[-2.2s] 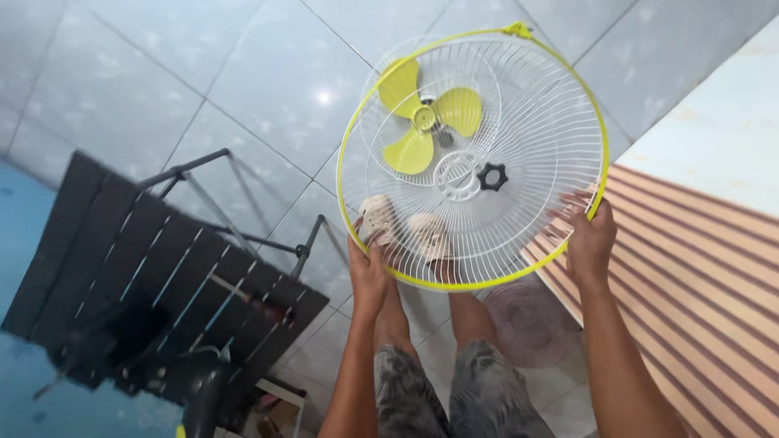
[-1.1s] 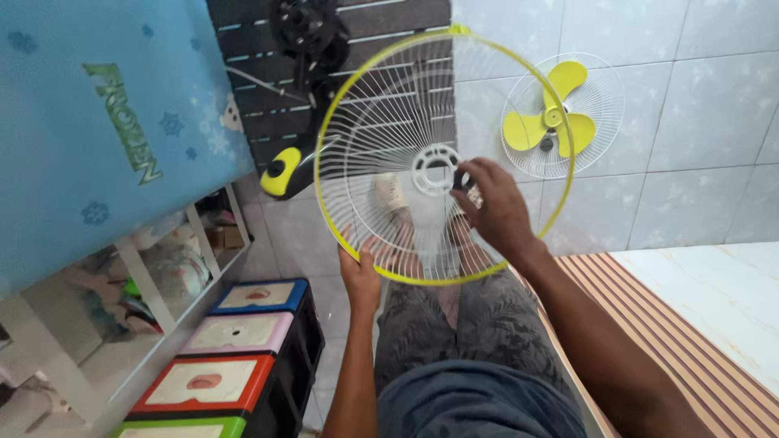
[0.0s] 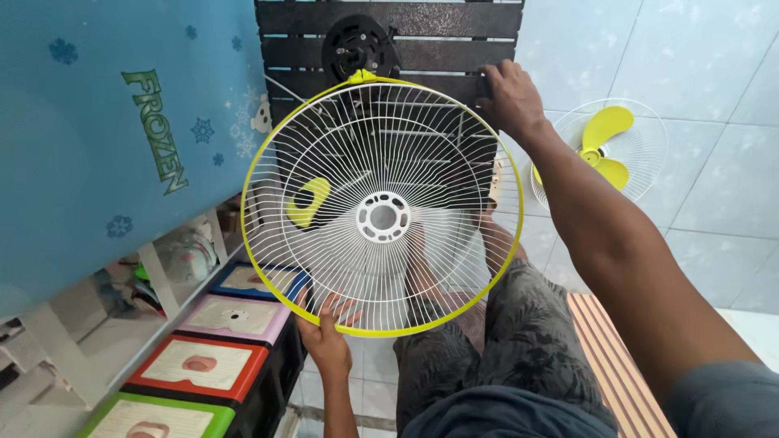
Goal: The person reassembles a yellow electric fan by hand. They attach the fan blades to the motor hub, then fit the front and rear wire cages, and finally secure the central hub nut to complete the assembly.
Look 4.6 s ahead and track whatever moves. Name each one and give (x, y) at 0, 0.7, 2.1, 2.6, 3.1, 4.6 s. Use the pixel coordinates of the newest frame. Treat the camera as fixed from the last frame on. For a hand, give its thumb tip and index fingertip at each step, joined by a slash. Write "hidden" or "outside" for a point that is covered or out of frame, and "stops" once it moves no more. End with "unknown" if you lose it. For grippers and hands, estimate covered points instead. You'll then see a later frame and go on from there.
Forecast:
white wire fan cage with yellow rim: (383, 212) (484, 257) (512, 320) (504, 323) (501, 321) (493, 335)
left hand: (324, 308)/(303, 291) (371, 323)/(351, 295) (430, 188)/(448, 148) (419, 204)/(433, 177) (412, 207)/(424, 181) (416, 226)/(433, 181)
right hand: (480, 104)/(483, 68) (664, 243)/(643, 194) (762, 268)/(699, 222) (715, 244)/(686, 205) (663, 220)/(652, 180) (518, 204)/(509, 149)

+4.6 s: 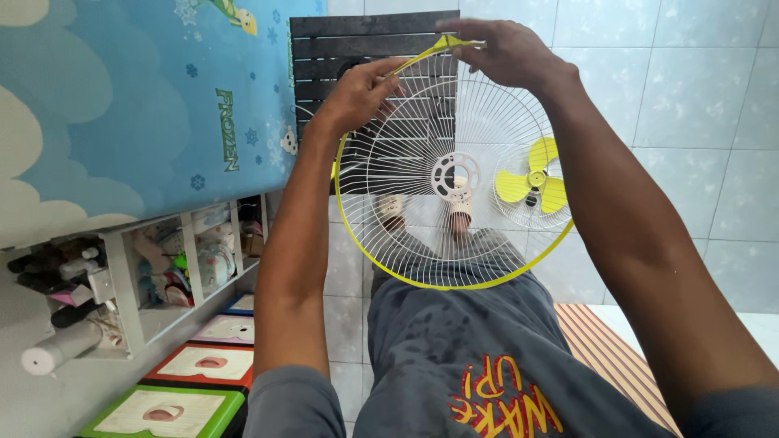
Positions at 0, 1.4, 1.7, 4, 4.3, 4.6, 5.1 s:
white wire fan cage with yellow rim: (456, 170) (457, 169) (459, 170) (465, 168) (444, 136) (434, 93) (440, 89)
left hand: (400, 82)/(408, 58) (364, 121)/(361, 104) (352, 163)/(347, 147) (352, 170)/(357, 151) (333, 165)/(335, 146) (330, 144)/(324, 122) (334, 139)/(327, 116)
right hand: (456, 58)/(446, 27) (467, 54)/(459, 35) (468, 54)/(461, 42) unknown

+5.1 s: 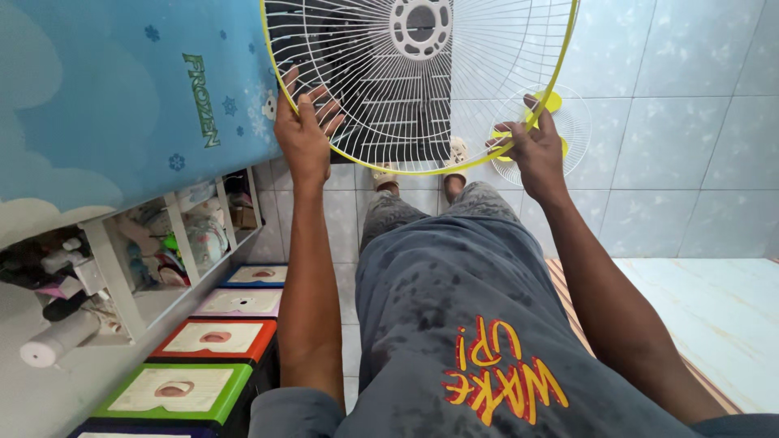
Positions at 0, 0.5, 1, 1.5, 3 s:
white wire fan cage with yellow rim: (420, 32) (418, 33) (430, 84) (434, 110) (462, 86)
left hand: (303, 99)/(292, 71) (304, 112)/(296, 87) (314, 138)/(310, 116) (315, 153)/(315, 133) (296, 94)/(304, 71)
right hand: (515, 125)/(526, 100) (556, 82)/(547, 81) (582, 58)/(570, 60) (590, 59)/(575, 49) outside

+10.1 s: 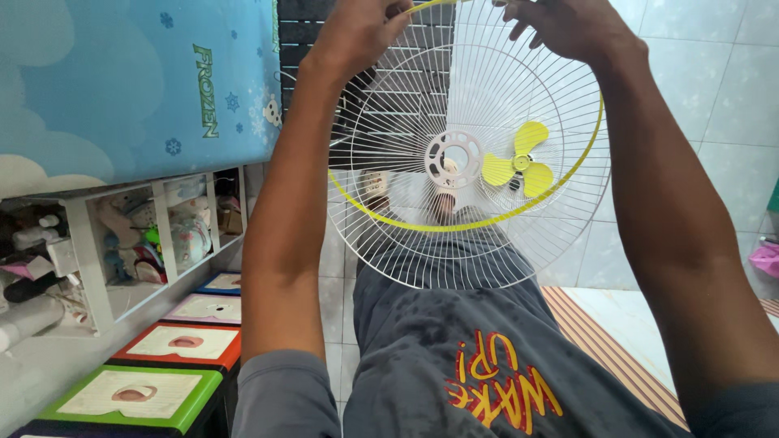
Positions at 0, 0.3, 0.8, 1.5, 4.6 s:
white wire fan cage with yellow rim: (461, 147) (457, 149) (455, 148) (457, 149) (483, 119)
left hand: (409, 18)/(405, 8) (382, 36)/(378, 24) (351, 61)/(353, 41) (345, 72)/(341, 54) (361, 169)/(352, 149)

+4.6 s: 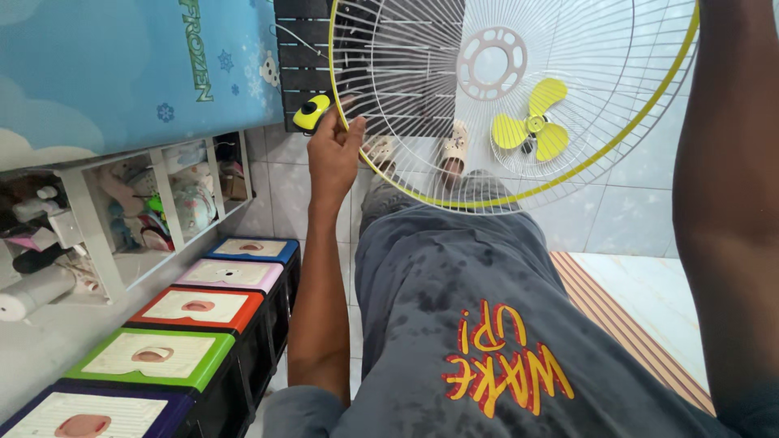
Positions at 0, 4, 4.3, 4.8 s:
white wire fan cage with yellow rim: (500, 61) (474, 81) stops
left hand: (363, 119)/(353, 97) outside outside outside

